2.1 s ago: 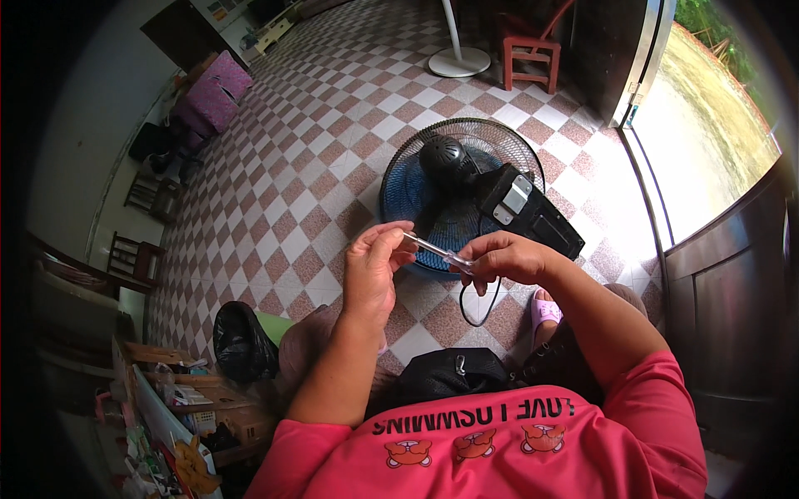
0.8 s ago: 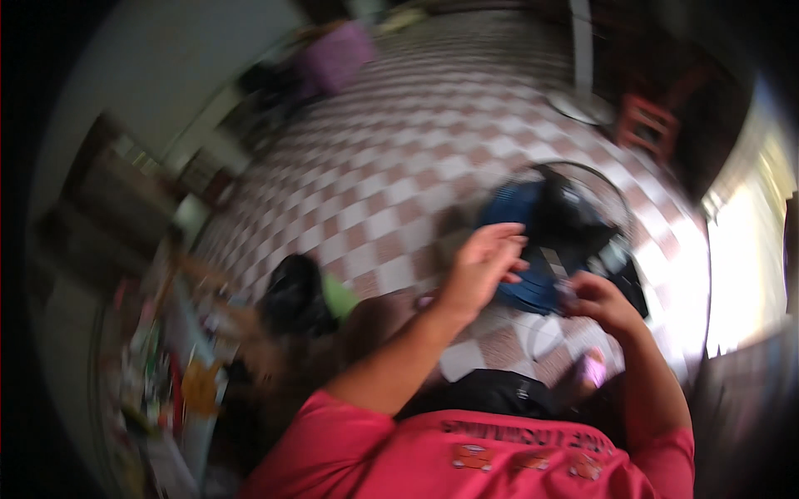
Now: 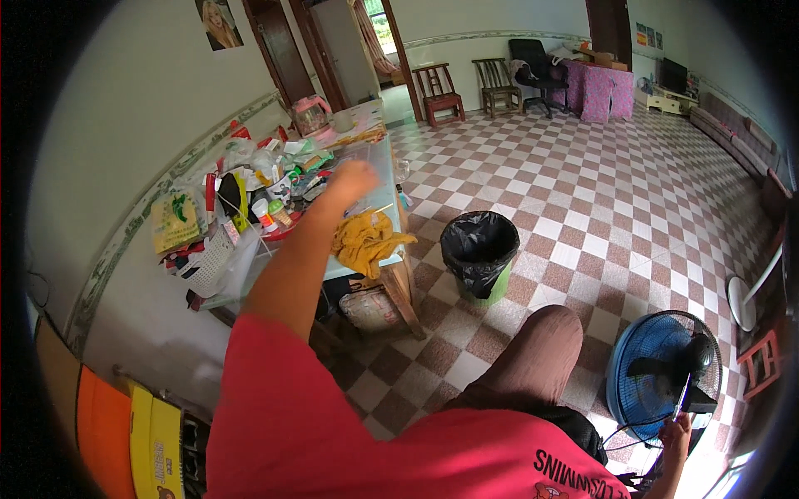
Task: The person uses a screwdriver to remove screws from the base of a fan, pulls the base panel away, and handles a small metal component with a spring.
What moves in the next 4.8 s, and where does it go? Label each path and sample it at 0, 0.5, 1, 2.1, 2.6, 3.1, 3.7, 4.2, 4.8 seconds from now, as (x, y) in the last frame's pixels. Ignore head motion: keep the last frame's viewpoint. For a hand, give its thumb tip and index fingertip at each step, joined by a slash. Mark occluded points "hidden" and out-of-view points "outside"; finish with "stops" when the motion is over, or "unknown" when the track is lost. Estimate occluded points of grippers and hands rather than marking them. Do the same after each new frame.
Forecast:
black wall fan with wire cage: (672, 374) (672, 374) (672, 374) (672, 374) (672, 374) (672, 374) (672, 374) (661, 395) (653, 394)
clear tester screwdriver with red cap: (680, 400) (678, 408) (675, 400) (687, 406) (683, 412) (680, 417) (676, 364) (648, 415) (648, 413)
clear screwdriver with blue collar: hidden hidden (422, 135) (707, 392) (699, 418) (693, 428) (715, 459) (687, 471) (648, 478)
left hand: (380, 185)/(372, 180) (346, 212)/(340, 206) (427, 125)/(424, 126) (721, 384)/(715, 381) (711, 413)/(707, 409) (699, 428)/(698, 429) (686, 392)/(682, 385) (684, 379)/(672, 403) (684, 368)/(673, 391)
right hand: (672, 424)/(676, 416) (671, 427)/(675, 420) (667, 423)/(672, 417) (678, 422)/(680, 413) (675, 424)/(679, 412) (705, 432)/(703, 420) unknown

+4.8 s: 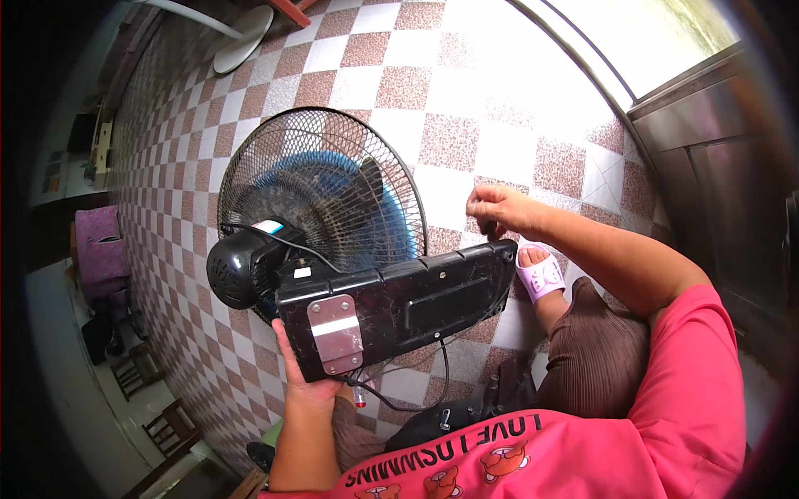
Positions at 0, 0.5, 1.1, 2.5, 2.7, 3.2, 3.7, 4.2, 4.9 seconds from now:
black wall fan with wire cage: (340, 274) (347, 265) (342, 263) (339, 283) (340, 281) (323, 272) (313, 268) stops
clear tester screwdriver with red cap: (357, 390) (349, 387) (348, 383) (351, 400) (350, 400) (349, 393) (306, 400) (303, 404) (343, 386)
clear screwdriver with blue collar: (488, 228) hidden hidden (463, 200) (467, 220) (489, 214) (554, 175) (563, 215) (505, 188)
left hand: (270, 320)/(317, 296) (264, 307)/(303, 284) (261, 312)/(299, 285) (263, 321)/(299, 298) (262, 320)/(300, 297) (278, 326)/(329, 302) (252, 357)/(279, 348) (253, 376)/(272, 364) (316, 335)/(337, 330)
right hand: (467, 208)/(471, 215) (464, 235)/(453, 239) (462, 231)/(455, 238) (458, 176)/(457, 174) (459, 197)/(459, 195) (484, 185)/(486, 182) (550, 136)/(549, 126) (562, 177)/(560, 146) (436, 170)/(451, 169)

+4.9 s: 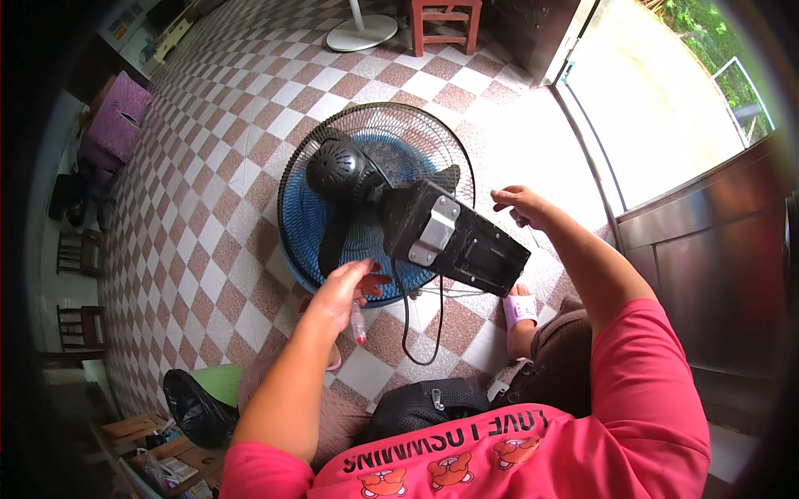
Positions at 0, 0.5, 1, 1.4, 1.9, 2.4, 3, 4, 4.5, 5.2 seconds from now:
black wall fan with wire cage: (393, 210) (394, 206) (392, 211) (401, 211) (400, 200) (374, 198) (367, 197) (342, 193) stops
clear tester screwdriver with red cap: (356, 318) (398, 302) (398, 302) (397, 306) (359, 283) (335, 290) (336, 306) hidden hidden hidden
clear screwdriver with blue collar: (526, 223) (500, 227) hidden hidden hidden hidden hidden (463, 195) (449, 179) (432, 188)
left hand: (362, 259)/(375, 267) (373, 215)/(410, 225) (380, 208)/(411, 219) (372, 200)/(410, 208) (322, 184)/(360, 183) (295, 202)/(331, 203) (353, 240)/(349, 238) (401, 286)/(359, 236) (406, 287)/(364, 238) (404, 288)/(357, 238)
right hand: (490, 193)/(493, 201) (473, 197)/(470, 207) (468, 206)/(458, 211) (482, 194)/(473, 202) (496, 161)/(488, 173) (453, 136)/(445, 144) (440, 136)/(433, 146) (443, 141)/(435, 152) (453, 117)/(442, 136) (423, 146)/(426, 155)

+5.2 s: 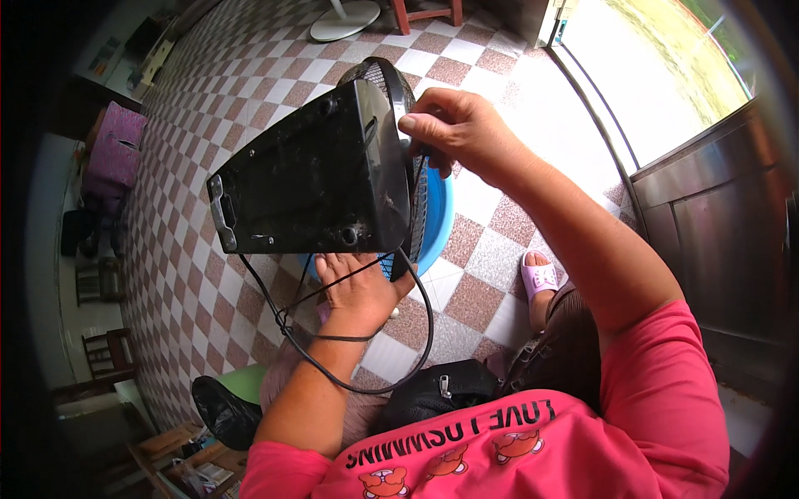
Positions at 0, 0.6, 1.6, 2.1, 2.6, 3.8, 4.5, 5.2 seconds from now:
black wall fan with wire cage: (337, 181) (329, 181) (323, 181) (321, 179) (323, 176) (328, 180) (322, 180) (320, 179)
left hand: (411, 270)/(356, 225) (413, 265)/(367, 207) (412, 264)/(400, 226) (404, 262)/(395, 226) (401, 261)/(396, 224) (407, 263)/(403, 234) (401, 259)/(395, 234) (392, 261)/(388, 234)
right hand: (404, 121)/(410, 130) (438, 155)/(423, 148) (425, 139)/(407, 125) (409, 141)/(392, 142) (413, 154)/(397, 143) (413, 163)/(385, 151) (407, 155)/(390, 153) (419, 169)/(382, 156)

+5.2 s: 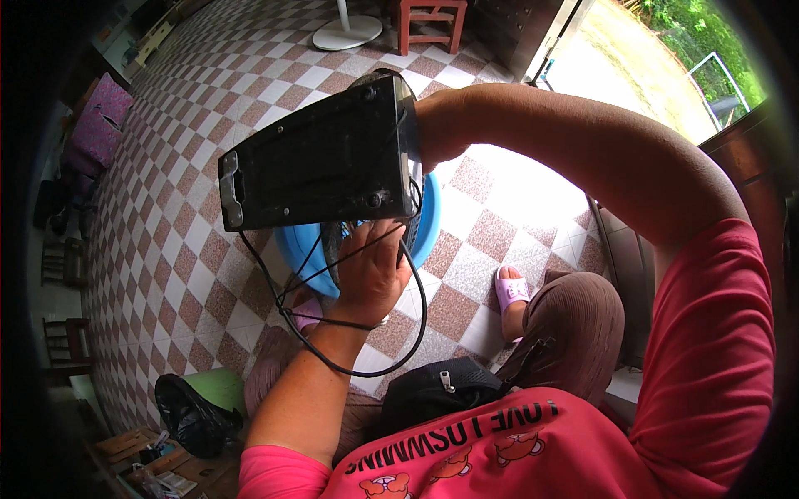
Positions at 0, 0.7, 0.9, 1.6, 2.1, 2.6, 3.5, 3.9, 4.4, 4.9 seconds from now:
black wall fan with wire cage: (340, 168) (340, 170) (341, 172) (326, 169) (321, 168) (323, 169) (326, 166) (324, 170) stops
left hand: (396, 255)/(402, 225) (398, 254)/(405, 228) (398, 253)/(405, 227) (381, 250)/(386, 224) (379, 251)/(382, 224) (383, 254)/(386, 227) (384, 255)/(389, 227) stops
right hand: (432, 172)/(397, 157) (432, 175)/(429, 172) (439, 171)/(439, 170) (400, 170)/(394, 167) (384, 168)/(389, 160) (397, 177)/(393, 164) (379, 167)/(372, 159) (382, 169)/(381, 165) (403, 177)/(390, 160) (411, 179)/(397, 160)

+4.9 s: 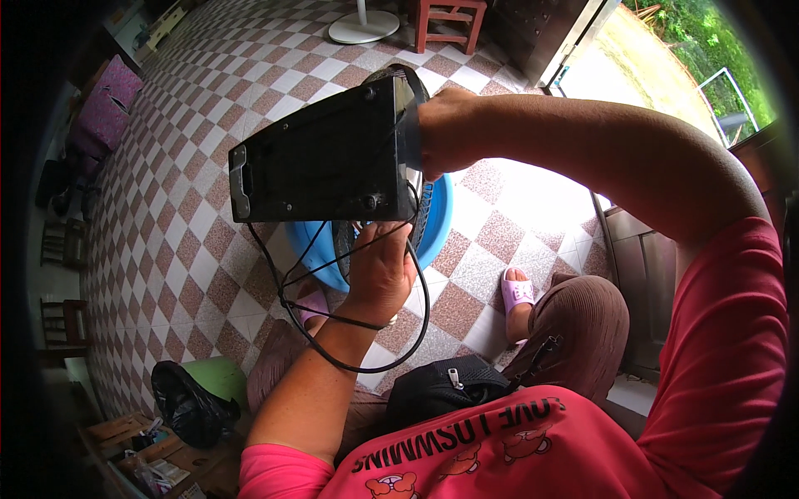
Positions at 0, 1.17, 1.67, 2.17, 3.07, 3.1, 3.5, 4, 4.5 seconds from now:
right hand: (434, 174)/(420, 155) (438, 164)/(434, 156) (464, 181)/(469, 173) (430, 166)/(433, 156) (446, 172)/(443, 157) (449, 173)/(445, 157) (435, 164)/(431, 151) (429, 165)/(428, 163) (428, 162)/(430, 153)

